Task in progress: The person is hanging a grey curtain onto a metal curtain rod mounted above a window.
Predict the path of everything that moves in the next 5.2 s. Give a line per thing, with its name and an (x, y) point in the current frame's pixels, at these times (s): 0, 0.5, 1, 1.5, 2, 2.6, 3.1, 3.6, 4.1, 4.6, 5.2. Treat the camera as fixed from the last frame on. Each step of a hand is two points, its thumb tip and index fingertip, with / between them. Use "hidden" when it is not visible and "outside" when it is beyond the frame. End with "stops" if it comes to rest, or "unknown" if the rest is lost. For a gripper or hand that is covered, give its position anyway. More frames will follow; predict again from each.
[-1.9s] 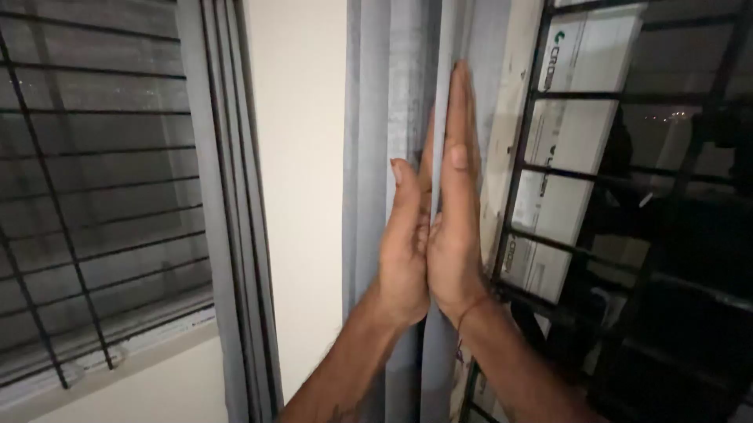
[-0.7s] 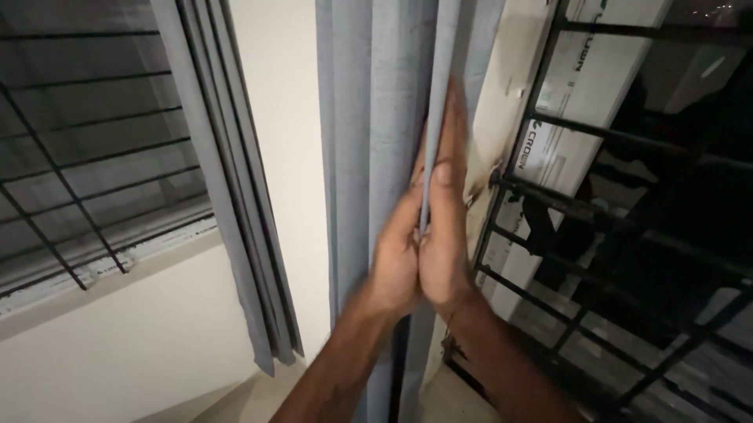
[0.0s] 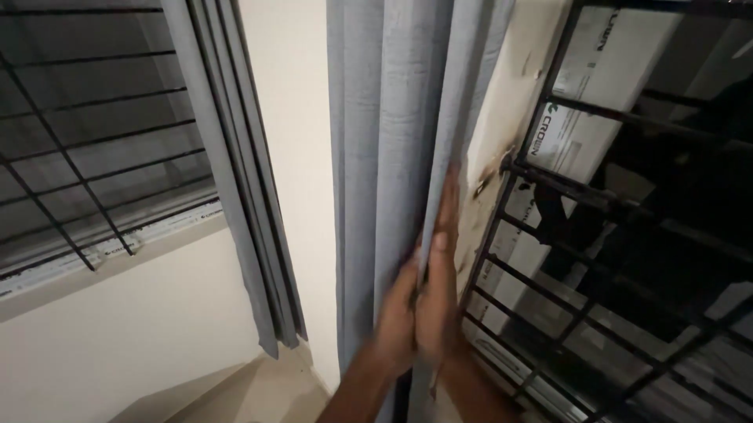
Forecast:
grey pleated curtain: (402, 165) (405, 193) (397, 201) (400, 212) (406, 216) (405, 211) (406, 213) (415, 170) (415, 170) outside outside
left hand: (410, 259)/(437, 247) (414, 295)/(437, 282) (401, 319)/(419, 315) (399, 343)/(416, 346) (403, 406)/(409, 398) outside/(401, 379) outside/(392, 409) (398, 327)/(409, 317) unknown
right hand: (444, 228)/(449, 175) (453, 269)/(456, 225) (426, 313)/(425, 293) (420, 340)/(414, 326) (419, 372)/(409, 370) (393, 419)/(390, 400) (404, 411)/(400, 388) outside/(445, 395) outside unknown

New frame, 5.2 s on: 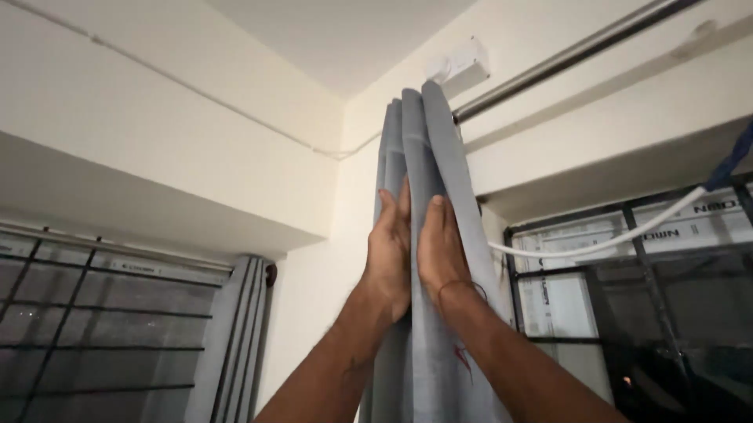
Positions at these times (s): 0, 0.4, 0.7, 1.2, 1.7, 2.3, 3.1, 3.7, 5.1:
grey pleated curtain: (433, 288) (435, 302) (440, 315) (459, 346) (479, 367) (481, 388) outside outside outside
left hand: (380, 189)/(411, 181) (387, 218)/(438, 228) (392, 241)/(436, 256) (401, 274)/(452, 279) (423, 315)/(487, 309) (425, 372)/(497, 363) outside outside outside
right hand: (440, 197)/(447, 190) (439, 205)/(440, 198) (444, 231)/(434, 233) (467, 278)/(470, 270) (487, 314)/(487, 293) (495, 374)/(499, 354) outside outside outside

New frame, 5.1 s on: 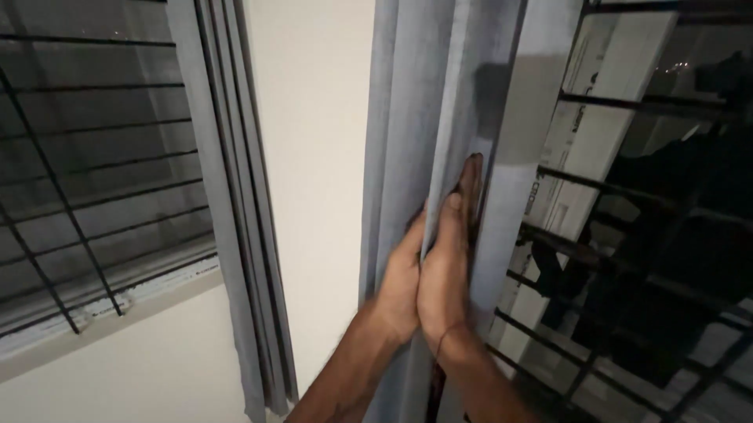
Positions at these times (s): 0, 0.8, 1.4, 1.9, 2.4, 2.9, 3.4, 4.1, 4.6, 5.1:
grey pleated curtain: (453, 176) (447, 227) (460, 259) (455, 267) (474, 283) (474, 283) (469, 282) (490, 290) (498, 259) (506, 162)
left hand: (426, 205)/(461, 197) (420, 253)/(455, 239) (423, 317)/(456, 317) (411, 363)/(444, 365) (417, 398)/(448, 409) (415, 417)/outside outside outside outside (442, 353)/(456, 327)
right hand: (457, 200)/(470, 165) (448, 249)/(463, 215) (453, 312)/(462, 276) (433, 361)/(433, 332) (434, 405)/(432, 384) (433, 419)/(429, 397) outside/(415, 421) outside outside (426, 343)/(446, 326)

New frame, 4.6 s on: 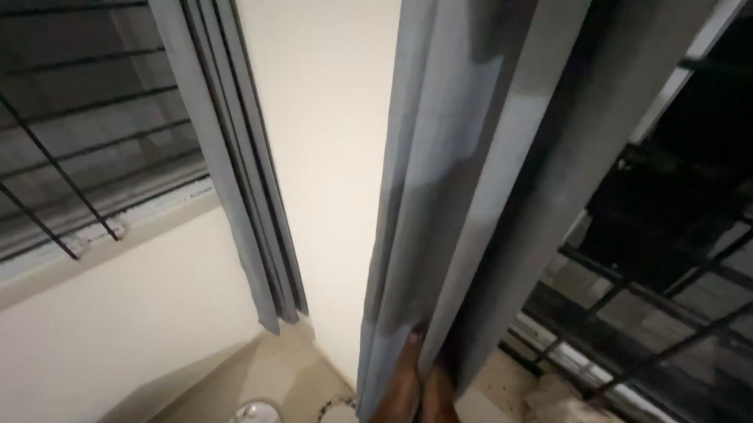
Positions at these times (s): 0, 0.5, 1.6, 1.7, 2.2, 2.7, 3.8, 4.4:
grey pleated curtain: (500, 165) (522, 37) hidden hidden hidden hidden outside outside
left hand: (411, 334)/(420, 316) (445, 241)/(459, 217) unknown
right hand: (420, 395)/(429, 381) (427, 241)/(446, 225) unknown

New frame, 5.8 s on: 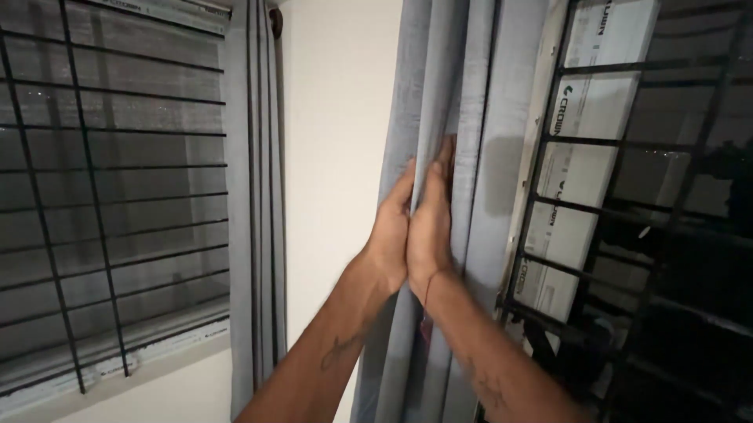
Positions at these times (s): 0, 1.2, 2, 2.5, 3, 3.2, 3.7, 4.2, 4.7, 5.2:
grey pleated curtain: (453, 194) (445, 242) (433, 274) (433, 288) (414, 302) (416, 309) (423, 327) (434, 344) (462, 375) (460, 384)
left hand: (407, 164)/(438, 171) (385, 236)/(407, 240) (384, 284)/(416, 279) (389, 319)/(414, 320) (371, 356)/(395, 357) (366, 369)/(383, 373) (377, 403)/(386, 404) outside outside outside
right hand: (438, 165)/(446, 141) (424, 245)/(438, 211) (405, 296)/(419, 261) (407, 337)/(416, 300) (387, 371)/(397, 341) (386, 388)/(392, 361) (393, 420)/(387, 403) outside outside outside

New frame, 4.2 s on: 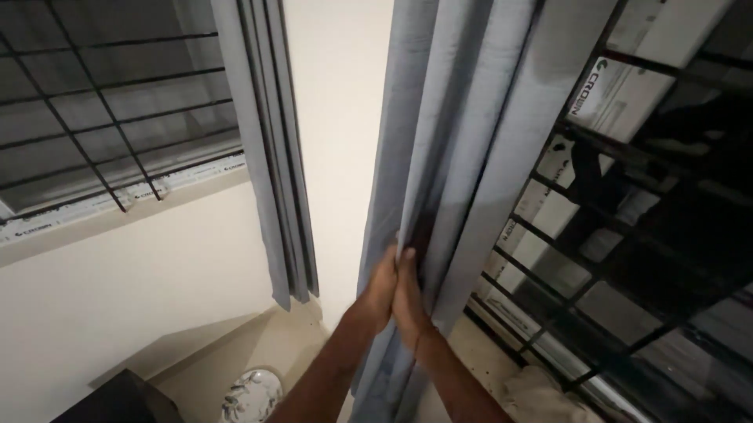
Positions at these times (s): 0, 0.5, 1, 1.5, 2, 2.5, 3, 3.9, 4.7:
grey pleated curtain: (456, 159) (482, 190) (478, 199) (484, 207) (492, 183) outside outside hidden hidden
left hand: (391, 242)/(405, 253) (416, 272)/(430, 278) (408, 293)/(427, 299) (406, 301)/(426, 302) (409, 287)/(428, 290) outside outside unknown
right hand: (411, 252)/(402, 248) (428, 282)/(420, 276) (426, 299)/(414, 297) (421, 318)/(419, 288) (434, 303)/(426, 305) (397, 38)/outside outside unknown

